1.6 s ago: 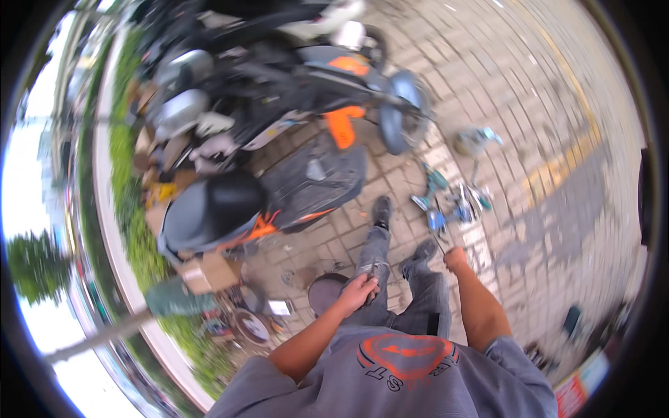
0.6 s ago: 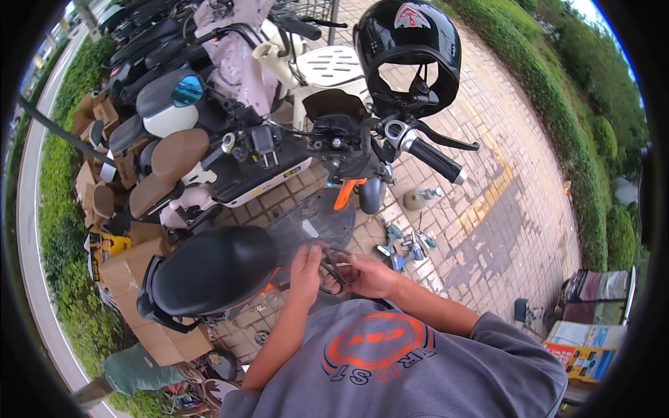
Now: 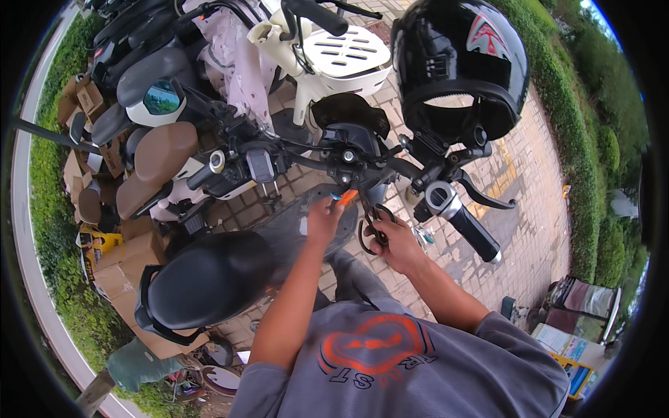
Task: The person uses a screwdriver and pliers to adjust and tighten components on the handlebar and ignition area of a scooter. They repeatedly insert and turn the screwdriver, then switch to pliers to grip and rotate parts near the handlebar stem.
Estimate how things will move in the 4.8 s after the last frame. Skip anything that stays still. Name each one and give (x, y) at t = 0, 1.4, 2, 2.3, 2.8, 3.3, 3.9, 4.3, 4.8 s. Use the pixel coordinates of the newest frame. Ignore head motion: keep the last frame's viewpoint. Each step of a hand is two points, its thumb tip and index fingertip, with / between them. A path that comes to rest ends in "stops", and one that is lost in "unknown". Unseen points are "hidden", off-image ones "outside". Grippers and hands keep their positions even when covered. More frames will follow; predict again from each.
black-handled scissors: (372, 224) (344, 176) (335, 182) (333, 184) (334, 185) (335, 187) (339, 220) (372, 236) (384, 254)
left hand: (340, 208)/(330, 200) (362, 192)/(364, 189) (335, 196)/(343, 194) (327, 195)/(338, 192) (315, 173)/(332, 175) (323, 182)/(335, 175) (332, 186)/(332, 186) (355, 166)/(351, 161) (336, 159)/(332, 158)
right hand: (376, 222)/(372, 218) (344, 168)/(341, 170) (323, 185)/(331, 180) (321, 188)/(326, 181) (321, 187)/(325, 179) (327, 192)/(330, 182) (337, 231)/(336, 215) (371, 252)/(374, 232) (387, 251)/(391, 247)

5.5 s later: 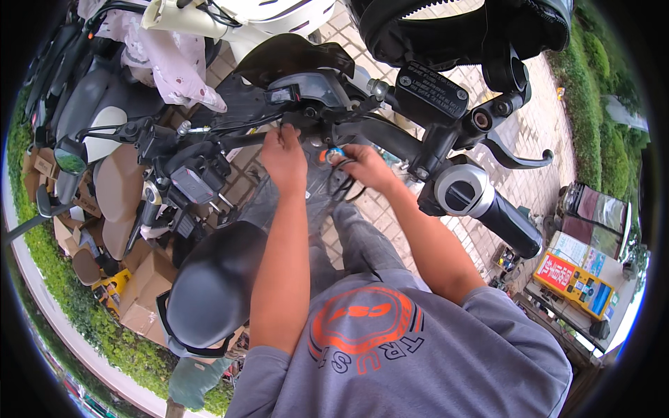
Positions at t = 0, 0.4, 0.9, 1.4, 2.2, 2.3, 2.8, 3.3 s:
black-handled scissors: (346, 181) (362, 180) (376, 211) (343, 172) (338, 155) (340, 158) (352, 155) (354, 143)
left hand: (291, 126)/(293, 134) (302, 121)/(301, 116) (304, 126)/(301, 122) (301, 117)/(300, 117) (307, 116)/(301, 113) (308, 114)/(300, 112) (302, 123)/(298, 128) (315, 117)/(312, 112)
right hand: (334, 159)/(335, 158) (351, 159)/(347, 154) (389, 208)/(383, 213) (348, 190)/(346, 165) (349, 179)/(347, 152) (351, 181)/(350, 152) (361, 174)/(359, 150) (358, 157)/(359, 143)

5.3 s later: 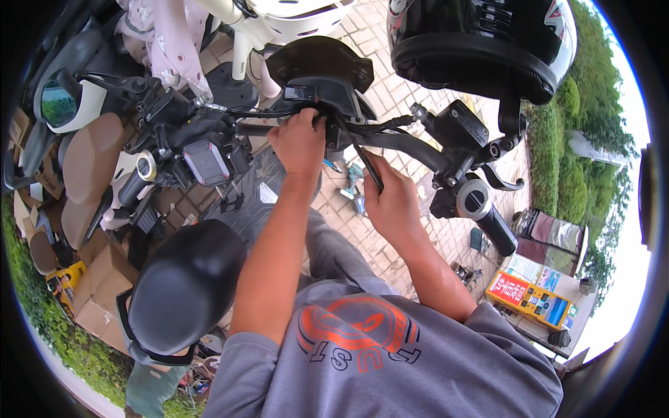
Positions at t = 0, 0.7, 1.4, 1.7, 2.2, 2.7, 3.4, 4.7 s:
black-handled scissors: (363, 157) (355, 156) (338, 150) (341, 144) (337, 138) (343, 131) (342, 135) (337, 152)
left hand: (321, 119)/(314, 115) (320, 111)/(311, 116) (309, 115)/(304, 111) stops
right hand: (370, 180)/(367, 153) (363, 178)/(361, 148) (349, 166)/(345, 145) (343, 157)/(346, 138) (341, 152)/(343, 136) (342, 148)/(345, 132) (343, 150)/(344, 136) (344, 163)/(339, 141)

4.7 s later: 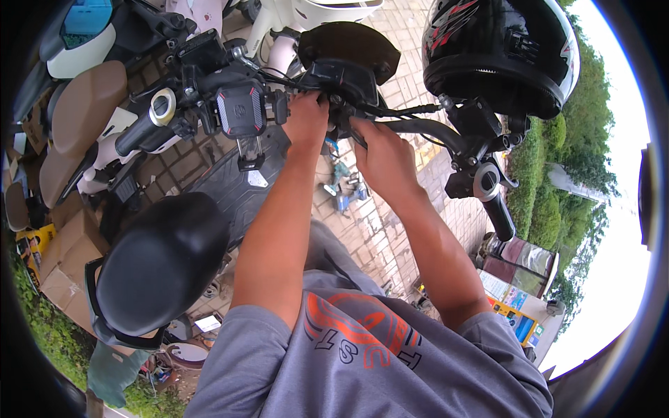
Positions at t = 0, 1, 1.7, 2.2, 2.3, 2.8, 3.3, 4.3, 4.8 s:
black-handled scissors: (354, 134) (351, 95) (351, 93) (344, 92) (347, 88) (356, 90) (360, 125) (357, 119) hidden
left hand: (322, 97)/(319, 92) (335, 90)/(323, 96) (327, 83)/(299, 91) (312, 89)/(296, 91) (312, 90)/(299, 93) (319, 89)/(294, 91) (318, 90)/(293, 91) (319, 91)/(295, 91) (326, 97)/(308, 101)
right hand: (360, 145)/(358, 123) (375, 100)/(365, 96) (369, 98)/(361, 93) (368, 97)/(359, 94) (367, 95)/(359, 90) (368, 97)/(365, 89) (365, 138)/(365, 125) (360, 129)/(360, 119) (364, 126)/(359, 109)

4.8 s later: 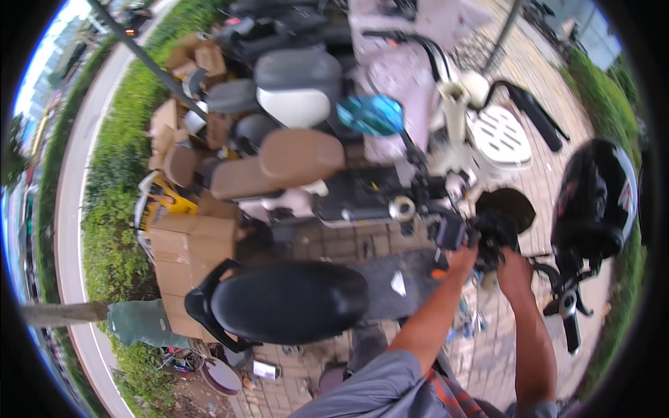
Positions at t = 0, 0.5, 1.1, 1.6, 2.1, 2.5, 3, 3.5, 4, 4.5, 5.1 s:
left hand: (478, 236)/(464, 235) (478, 234)/(463, 229) (471, 231)/(460, 232) (470, 230)/(459, 233) (473, 233)/(456, 231) (470, 233)/(457, 223) (470, 233)/(460, 223) (470, 232)/(461, 221) (471, 230)/(458, 226) stops
right hand: (501, 262)/(500, 250) (499, 243)/(496, 239) (495, 240)/(496, 239) (493, 239)/(495, 238) (492, 237)/(494, 237) (503, 228)/(500, 228) (503, 233)/(499, 232) (497, 231)/(495, 227) (496, 230)/(494, 231) (492, 226)/(492, 227) (495, 223)/(493, 226)

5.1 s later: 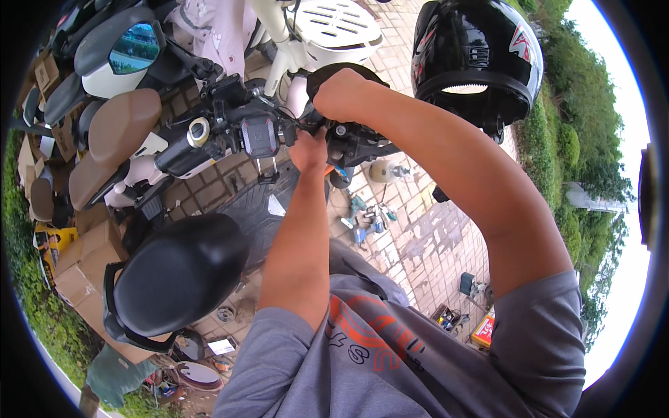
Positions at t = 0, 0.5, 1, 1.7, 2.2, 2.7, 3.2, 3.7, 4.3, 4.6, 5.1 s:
black-handled scissors: hidden hidden hidden hidden hidden hidden hidden (356, 156) (363, 143) (364, 146) (357, 142)
left hand: (323, 129)/(309, 132) (324, 128)/(309, 134) (326, 130)/(311, 137) (328, 129)/(311, 133) (327, 130)/(313, 137) (327, 129)/(310, 129) (325, 129)/(307, 128) (322, 128)/(311, 123) (338, 127)/(332, 122) stops
right hand: (341, 110)/(340, 114) (340, 109)/(339, 111) (334, 107)/(332, 110) (330, 114)/(332, 116) (330, 113)/(332, 114) (335, 117)/(332, 117) (349, 125)/(347, 118) (370, 170)/(369, 158) (365, 168)/(364, 158) (369, 172)/(366, 161) (363, 165)/(362, 159)

